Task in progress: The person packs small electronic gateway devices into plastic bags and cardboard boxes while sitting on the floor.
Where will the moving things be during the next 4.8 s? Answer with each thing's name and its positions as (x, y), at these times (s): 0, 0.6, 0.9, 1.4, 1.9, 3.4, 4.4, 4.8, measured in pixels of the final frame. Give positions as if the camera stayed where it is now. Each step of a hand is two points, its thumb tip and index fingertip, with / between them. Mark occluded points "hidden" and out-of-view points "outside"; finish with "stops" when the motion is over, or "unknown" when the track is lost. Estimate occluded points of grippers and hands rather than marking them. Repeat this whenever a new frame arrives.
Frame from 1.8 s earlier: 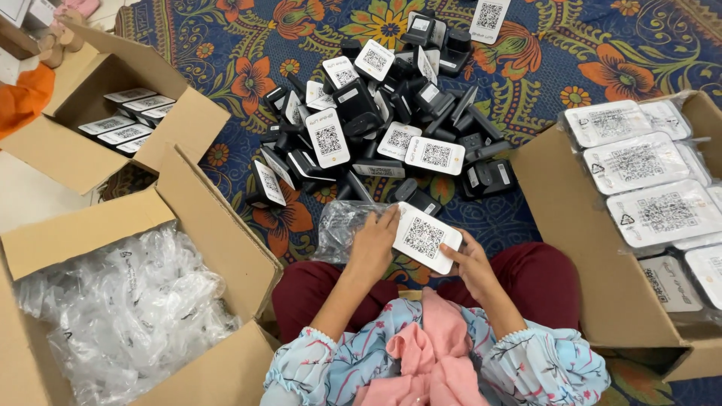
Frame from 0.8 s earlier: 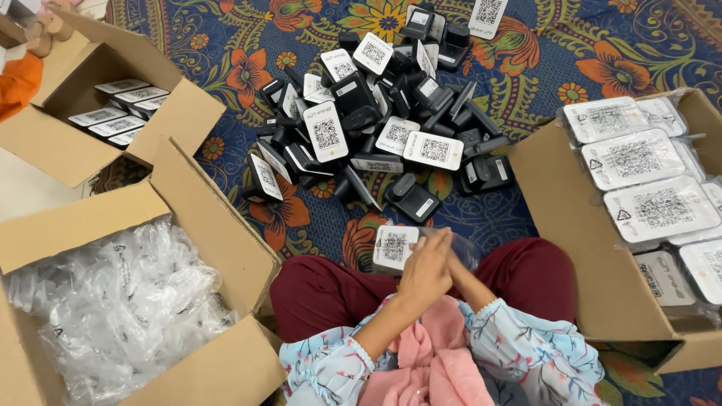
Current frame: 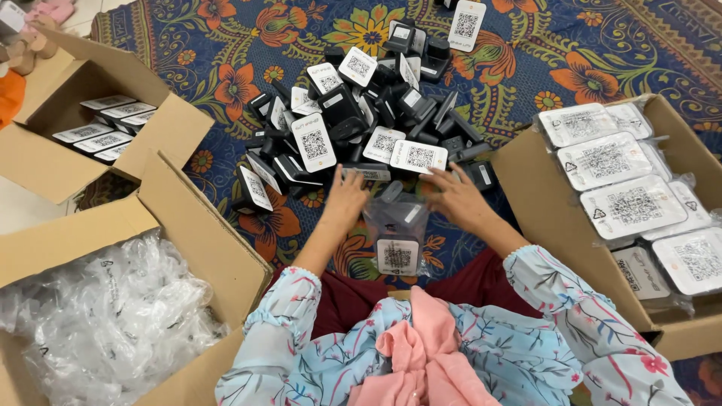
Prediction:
black gateway device with white QR face: (397, 255) (397, 253) (401, 251) (398, 255) (402, 249) (685, 234) (640, 257) (640, 257)
clear plastic bag: (397, 235) (397, 233) (400, 233) (399, 245) (402, 244) (682, 235) (641, 260) (641, 260)
left hand: (357, 207)/(362, 198) (377, 213)/(373, 203) (372, 209)/(385, 214) (398, 225)/(399, 227) (395, 217)/(393, 208) (636, 245)/(646, 219) (343, 195)/(335, 170) (186, 291)/(171, 269)
right hand: (435, 212)/(430, 207) (415, 225)/(420, 207) (424, 211)/(417, 215) (400, 223)/(397, 219) (406, 218)/(404, 216) (676, 260)/(700, 257) (350, 216)/(346, 186) (231, 291)/(213, 272)

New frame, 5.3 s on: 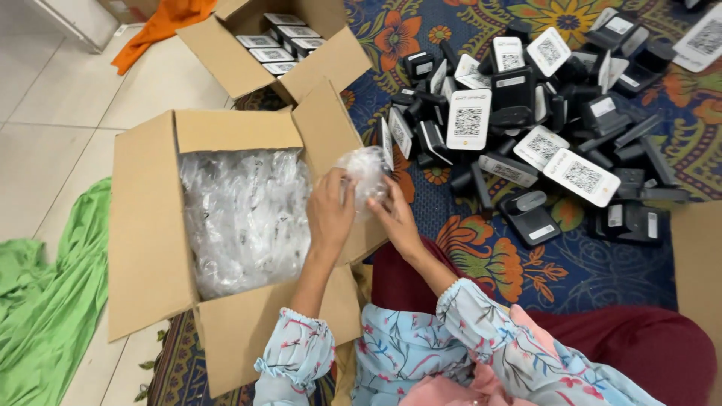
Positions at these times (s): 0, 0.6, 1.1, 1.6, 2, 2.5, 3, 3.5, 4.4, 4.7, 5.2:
black gateway device with white QR face: (529, 218) (529, 218) (529, 218) (529, 218) (511, 207) (520, 224) (565, 229) (561, 240) (529, 242) (505, 235) (510, 237)
clear plastic bag: (363, 175) (538, 247) (465, 228) (486, 230) (485, 235) (490, 232) (484, 240) (504, 262) (525, 243) (507, 232) (518, 238)
left hand: (353, 182)/(346, 181) (516, 230)/(523, 214) (526, 254)/(527, 243) (486, 207)/(482, 204) (483, 216)/(491, 215) (487, 216)/(497, 207) (486, 223)/(503, 204) (525, 211)/(552, 201) (557, 289)/(594, 259) (537, 260)/(547, 227) (490, 262)/(478, 244)
right hand: (367, 205)/(377, 179) (563, 268)/(581, 263) (509, 253)/(506, 240) (519, 230)/(508, 225) (503, 244)/(528, 205) (502, 252)/(530, 228) (587, 251)/(574, 251) (598, 260)/(572, 258) (539, 246)/(540, 258) (517, 236)/(523, 234) (536, 230)/(539, 237)

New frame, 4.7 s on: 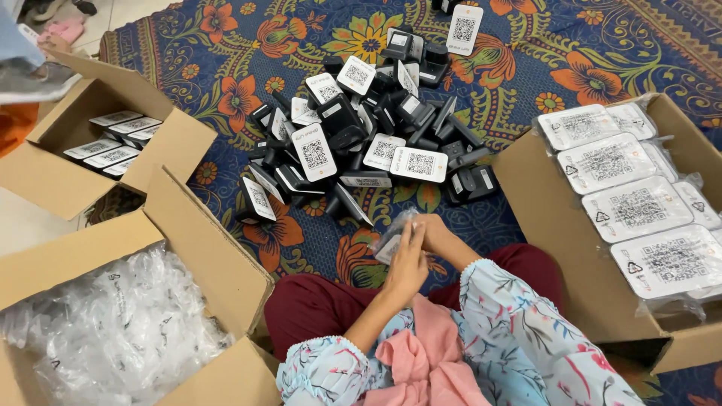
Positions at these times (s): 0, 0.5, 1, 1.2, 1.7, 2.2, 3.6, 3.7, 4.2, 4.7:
black gateway device with white QR face: (394, 240) (404, 238) (407, 239) (399, 245) (390, 250) (418, 244) (405, 249) (406, 245) (404, 246) (438, 197)
clear plastic bag: (395, 237) (410, 235) (415, 237) (407, 237) (400, 242) (419, 240) (404, 238) (404, 233) (404, 243) (440, 195)
left hand: (421, 252)/(416, 221) (401, 266)/(386, 254) (404, 275)/(405, 274) (409, 277)/(412, 275) (393, 214)/(401, 208) (378, 241)/(376, 233) (399, 228)/(390, 223) (394, 219)/(384, 214) (409, 237)/(398, 228) (405, 209)/(400, 203)
right hand: (408, 235)/(413, 232) (418, 225)/(426, 229) (420, 223)/(428, 224) (411, 227)/(414, 223) (431, 231)/(425, 224) (460, 233)/(457, 230) (407, 220)/(404, 219) (408, 215)/(407, 215) (420, 216)/(419, 227) (445, 204)/(463, 196)

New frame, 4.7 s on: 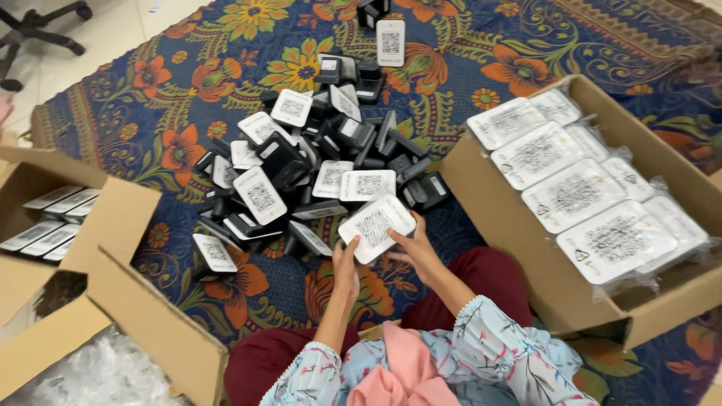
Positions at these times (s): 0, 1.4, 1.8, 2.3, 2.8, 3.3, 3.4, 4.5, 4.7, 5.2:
black gateway device with white QR face: (377, 228) (573, 83) (572, 100) stops
clear plastic bag: (377, 228) (573, 83) (572, 100) stops
clear plastic bag: hidden hidden hidden hidden outside (145, 396) (154, 374) (335, 266) (338, 276) (336, 285)
left hand: (356, 238)/(352, 231) (524, 118)/(521, 108) (350, 172)/(347, 155) (149, 347)/(151, 327) (189, 393)/(167, 394) (112, 378)/(116, 380) (116, 363)/(125, 361) (313, 261)/(312, 260) (308, 259)/(309, 262) (301, 258)/(296, 265)
right hand: (391, 228)/(410, 213) (555, 105)/(588, 81) (356, 168)/(355, 151) (180, 357)/(156, 344) (197, 392)/(188, 389) (145, 381)/(140, 353) (151, 357)/(155, 326) (348, 269)/(344, 262) (355, 271)/(347, 262) (373, 258)/(366, 267)

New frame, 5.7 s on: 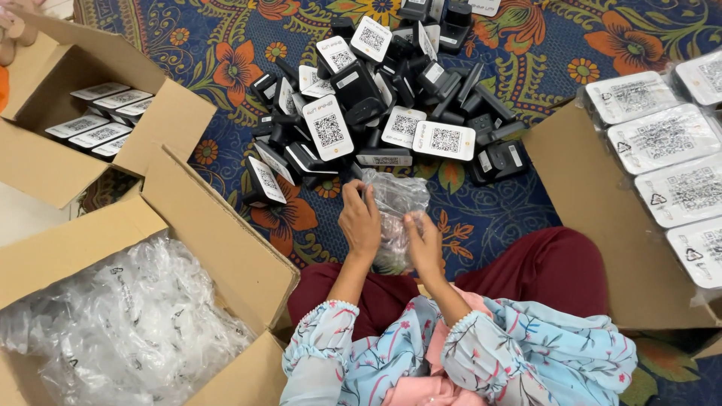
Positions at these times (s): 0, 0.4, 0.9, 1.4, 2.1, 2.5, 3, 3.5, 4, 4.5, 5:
black gateway device with white QR face: (355, 173) (355, 173) (355, 173) (374, 196) (440, 209) (405, 234) (397, 242) (397, 205) (388, 216) (402, 232) (401, 231)
clear plastic bag: (395, 214) (404, 206) (397, 227) (325, 231) (356, 232) (377, 253) (357, 197) (399, 203) (390, 216) (406, 212) (409, 204)
left hand: (370, 188)/(362, 189) (379, 186)/(356, 179) (388, 212)/(390, 203) (366, 217)/(368, 212) (395, 216)/(379, 218) (382, 207)/(381, 202) (381, 202)/(382, 194) (417, 230)/(426, 212) (412, 212)/(424, 199) (381, 191)/(390, 178) (396, 211)/(391, 194)
right hand: (407, 217)/(407, 217) (438, 188)/(435, 199) (424, 194)/(422, 205) (392, 203)/(390, 219) (450, 233)/(444, 224) (416, 257)/(411, 232) (410, 255)/(413, 237) (420, 230)/(417, 223) (419, 227)/(422, 224) (425, 203)/(425, 198) (417, 218)/(449, 178)

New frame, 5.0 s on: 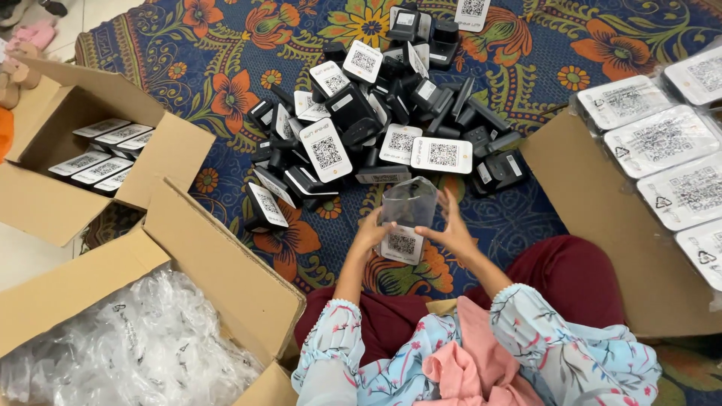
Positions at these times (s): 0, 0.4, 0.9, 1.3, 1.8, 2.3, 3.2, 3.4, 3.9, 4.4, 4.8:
black gateway device with white QR face: (402, 244) (406, 244) (409, 245) (409, 246) (487, 188) outside outside outside hidden hidden hidden
clear plastic bag: (407, 217) (408, 231) (409, 242) (409, 245) (487, 188) outside outside outside hidden hidden hidden
clear plastic bag: hidden hidden hidden hidden hidden hidden hidden hidden hidden (213, 291) (214, 253)
left hand: (396, 224)/(390, 207) (395, 220)/(396, 221) (419, 250)/(416, 224) (412, 240)/(403, 222) (451, 196)/(441, 189) (669, 120)/(661, 103) (506, 151)/(523, 128) (408, 182)/(413, 157) (217, 289)/(216, 273) (231, 299)/(225, 292) (221, 272)/(215, 266)
right hand: (416, 230)/(446, 189) (411, 222)/(420, 199) (413, 218)/(409, 221) (417, 224)/(436, 216) (506, 195)/(516, 184) outside (533, 139)/(542, 116) (424, 176)/(423, 150) (262, 307)/(242, 288) (273, 319)/(260, 312) (244, 297)/(234, 261)

